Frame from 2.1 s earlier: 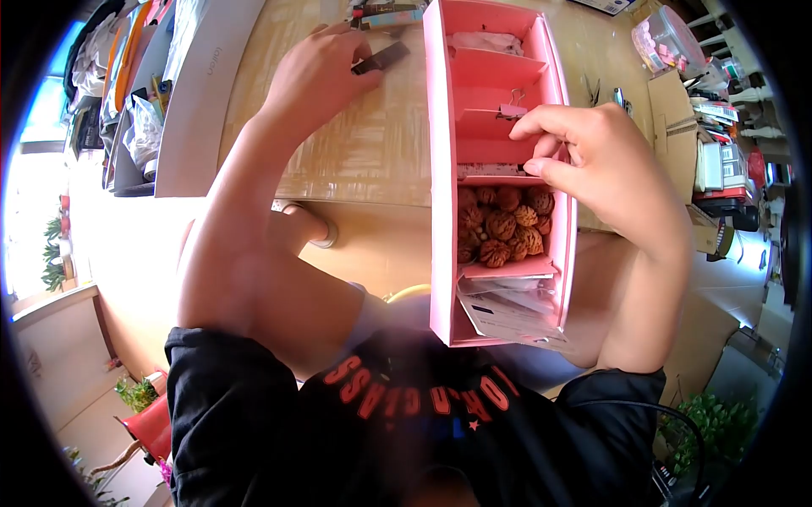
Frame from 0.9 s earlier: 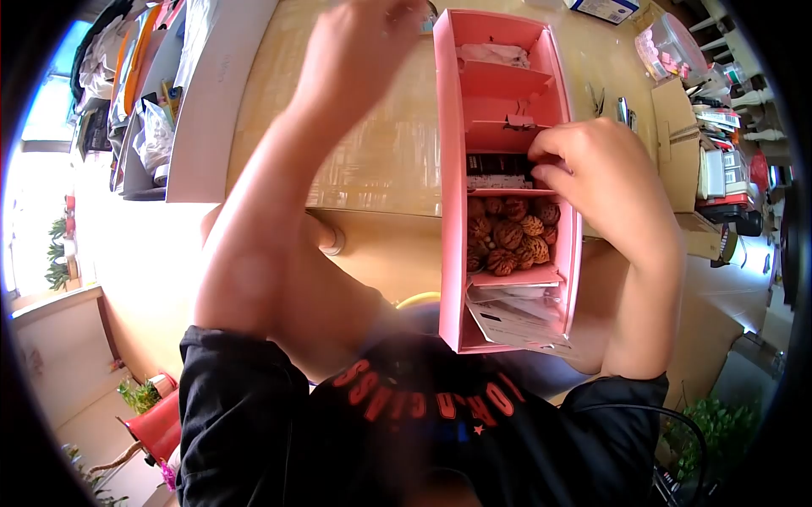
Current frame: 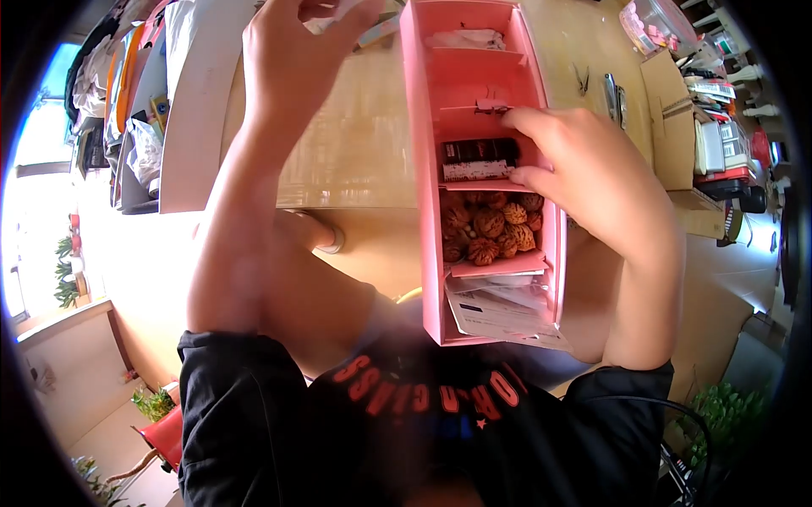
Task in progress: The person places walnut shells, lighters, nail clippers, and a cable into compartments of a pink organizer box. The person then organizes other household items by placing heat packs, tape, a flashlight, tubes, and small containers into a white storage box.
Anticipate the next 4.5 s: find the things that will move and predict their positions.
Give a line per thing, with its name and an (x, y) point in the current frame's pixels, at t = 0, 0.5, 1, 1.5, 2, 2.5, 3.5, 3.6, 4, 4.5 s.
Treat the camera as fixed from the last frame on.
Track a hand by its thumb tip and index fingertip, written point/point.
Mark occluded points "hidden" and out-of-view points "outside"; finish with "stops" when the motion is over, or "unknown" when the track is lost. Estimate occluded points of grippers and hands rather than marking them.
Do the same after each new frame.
translucent white lighter: (345, 10) (477, 134) (487, 150) (477, 160) stops
blue and orange lighter: (378, 30) (378, 30) (378, 30) (384, 28) (383, 23) (486, 125) (484, 142) stops
black lighter with gold print: (358, 22) (358, 22) (358, 22) (358, 22) (358, 22) (358, 22) (374, 23) (374, 24) (483, 59) (470, 158)
left hand: (368, 4)/outside (452, 159)/(460, 117) (447, 155)/(452, 137) (375, 20)/(364, 18) (386, 11)/(362, 18) (476, 129)/(473, 108) (371, 33)/(357, 24) (371, 34)/(359, 27) (456, 74)/(452, 55) (465, 149)/(476, 129)
right hand: (527, 157)/(537, 144) (533, 163)/(515, 146) (525, 133)/(522, 129) (515, 156)/(515, 154) (568, 47)/(550, 45) (536, 76)/(524, 71) (534, 60)/(527, 58) (534, 59)/(528, 55) (533, 123)/(533, 116) (549, 210)/(537, 178)

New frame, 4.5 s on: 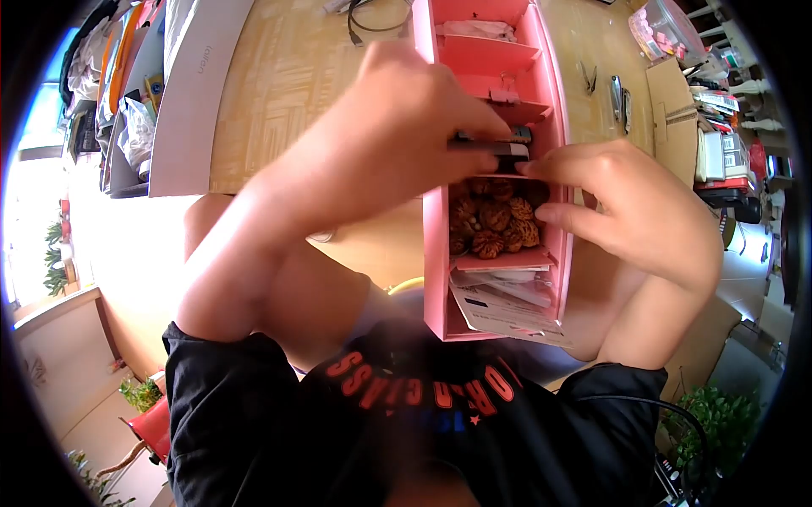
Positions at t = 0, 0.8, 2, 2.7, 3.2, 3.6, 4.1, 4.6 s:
black lighter with gold print: (480, 150) (490, 164) stops
slim silver nail clipper: hidden outside hidden (487, 57) (490, 80) stops
angled silver nail clipper: (590, 77) (590, 77) (590, 77) (590, 77) (590, 77) (590, 77) (582, 58) (529, 61)
left hand: (478, 140)/(490, 120) (343, 3)/outside outside (475, 62)/(483, 50) (475, 84)/(490, 70) (436, 21)/outside (448, 98)/(472, 33) (475, 70)/(477, 24)
right hand: (557, 207)/(546, 174) (506, 146)/(506, 137) (495, 141)/(518, 142) (562, 136)/(541, 125) (583, 111)/(562, 104) (618, 65)/(612, 61) (583, 68)/(592, 51) (564, 61)/(542, 46)

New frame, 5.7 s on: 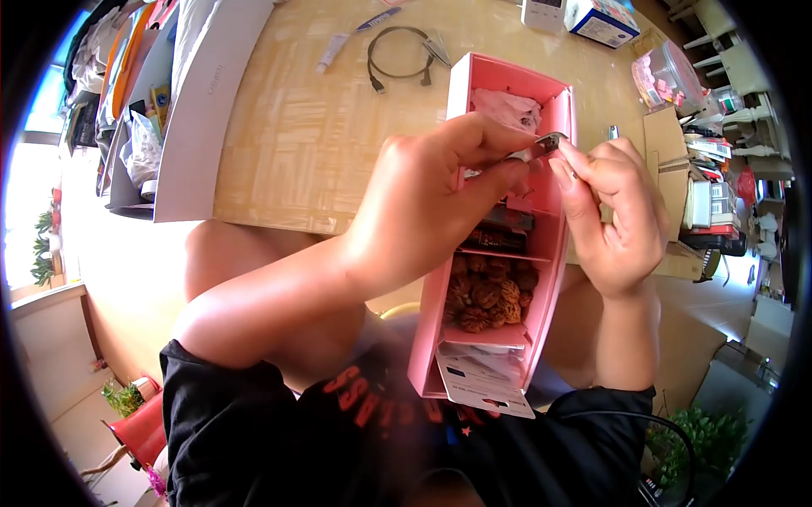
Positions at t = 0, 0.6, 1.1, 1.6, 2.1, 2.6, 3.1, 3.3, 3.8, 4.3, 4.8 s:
angled silver nail clipper: (539, 147) (542, 151) (550, 157) (502, 164) (502, 165) (489, 165) stops
pair of large silver nail clippers: (613, 133) (613, 133) (613, 133) (613, 133) (611, 149) (603, 130) (525, 155) (516, 181) (494, 185) stops
thin metal ear pick: (440, 46) (440, 46) (440, 46) (440, 46) (440, 46) (440, 46) hidden hidden hidden hidden (497, 90)
left hand: (512, 173)/(520, 143) (505, 155)/(533, 125) (504, 147)/(528, 130) (487, 155)/(503, 145) (489, 167)/(509, 155) (484, 166)/(499, 132) (470, 125)/(488, 78) (445, 84)/(455, 51) (430, 83)/(450, 60) (417, 36)/(411, 21) (469, 88)/(476, 76)
right hand: (563, 162)/(570, 148) (541, 174)/(556, 133) (534, 169)/(542, 156) (634, 113)/(631, 111) (607, 147)/(620, 149) (596, 127)/(609, 112) (536, 172)/(531, 137) (535, 183)/(520, 145) (526, 186)/(511, 147) (539, 153)/(531, 118) (552, 143)/(533, 127)

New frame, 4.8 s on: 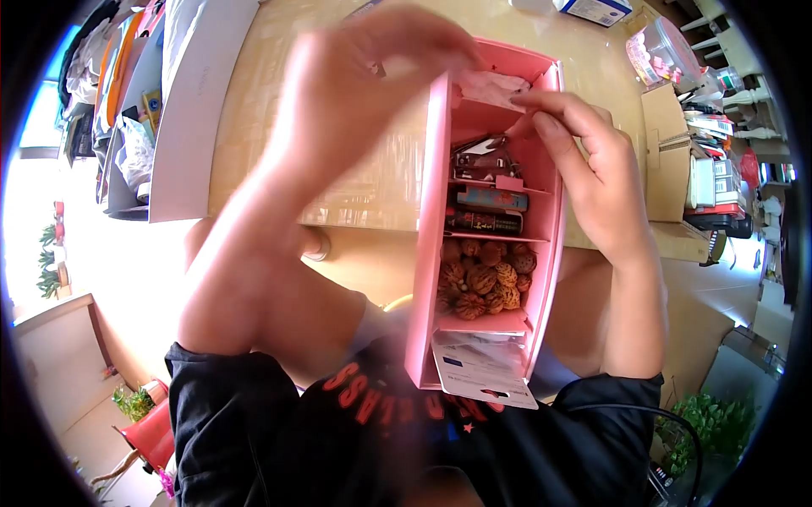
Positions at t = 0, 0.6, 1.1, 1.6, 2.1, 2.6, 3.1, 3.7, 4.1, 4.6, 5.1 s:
flat metal tweezers: hidden hidden hidden (418, 11) (502, 136) hidden hidden hidden hidden hidden hidden
coiled black USB cable: (391, 41) (391, 41) (391, 41) (391, 41) (391, 41) (391, 41) (391, 41) (391, 41) (358, 51) (334, 61) outside
left hand: (448, 65)/(455, 53) (371, 31)/(364, 27) (419, 44)/(405, 40) (408, 23)/(403, 14) (497, 131)/(510, 121) (297, 12)/(297, 8) (317, 36)/(308, 40) (505, 133)/(513, 111) (436, 68)/(436, 45) (325, 87)/(329, 76) outside
right hand: (539, 116)/(519, 101) (529, 127)/(512, 107) (547, 147)/(525, 106) (554, 118)/(541, 70) (557, 120)/(544, 110) (539, 123)/(527, 104) (530, 106)/(516, 82) (541, 118)/(523, 104) (565, 131)/(537, 115) (592, 104)/(562, 91) (565, 82)/(570, 25)

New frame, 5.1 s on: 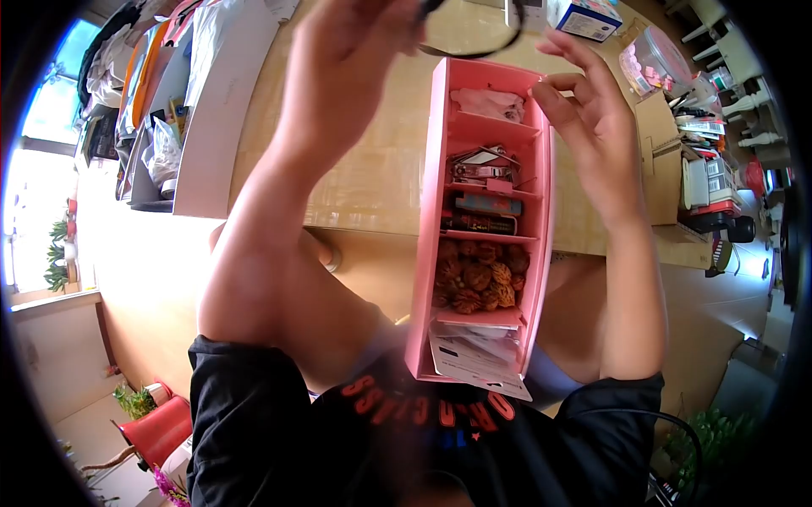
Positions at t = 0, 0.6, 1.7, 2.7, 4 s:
coiled black USB cable: (472, 20) (498, 85) (492, 92) (487, 91) (502, 89)
left hand: (412, 14)/outside (471, 70)/(463, 57) (455, 83)/(467, 59) (347, 67)/(340, 48) (390, 66)/(406, 61)
right hand: (539, 90)/(545, 40) (538, 88)/(536, 75) (545, 101)/(528, 83) (535, 107)/(524, 82) (581, 142)/(594, 102)

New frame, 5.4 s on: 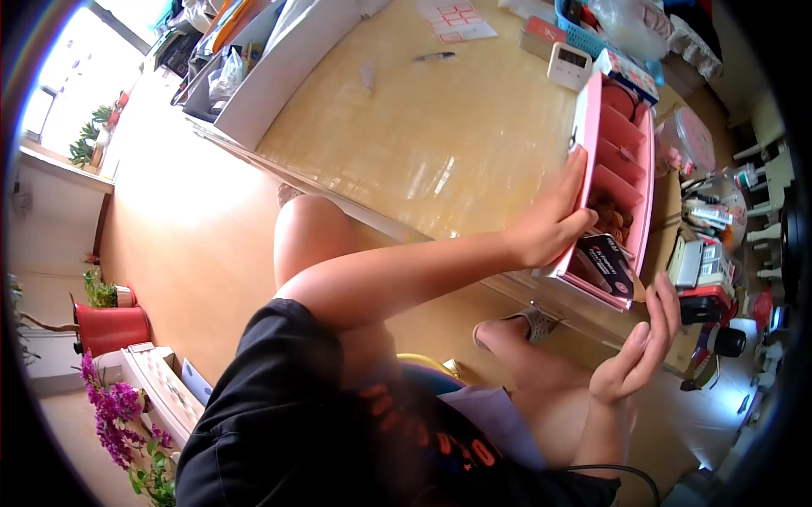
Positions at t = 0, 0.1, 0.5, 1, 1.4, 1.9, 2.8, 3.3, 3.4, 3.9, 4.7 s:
pink organizer box: (610, 193) (614, 193) (613, 161) stops
coiled black USB cable: (619, 100) (629, 102) (638, 107) (638, 107) hidden hidden hidden hidden hidden hidden hidden
long white storage box: (277, 61) (277, 61) (277, 61) (277, 61) (277, 61) (277, 61) (274, 61) (338, 66) (343, 66) (352, 67) (402, 95)
white plastic packet: (294, 15) (294, 15) (294, 15) (294, 15) (294, 15) (294, 15) (254, 17) (348, 15) (345, 6) outside outside
left hand: (590, 217)/(582, 149) (596, 217)/(589, 148) (563, 200)/(562, 171) (351, 134)/(354, 126) (252, 168)/(261, 151) (153, 150)/(154, 135) (208, 65)/(216, 46) (264, 102)/(260, 100) (273, 110)/(269, 96) (273, 59)/(266, 54) (290, 56)/(300, 48)
right hand: (644, 329)/(654, 287) (633, 333)/(643, 298) (462, 282)/(442, 237) (401, 182)/(408, 130) (374, 92)/(385, 57) (472, 33)/(492, 31) (431, 5)/outside (325, 22)/outside (336, 34)/outside outside (434, 82)/(445, 66)

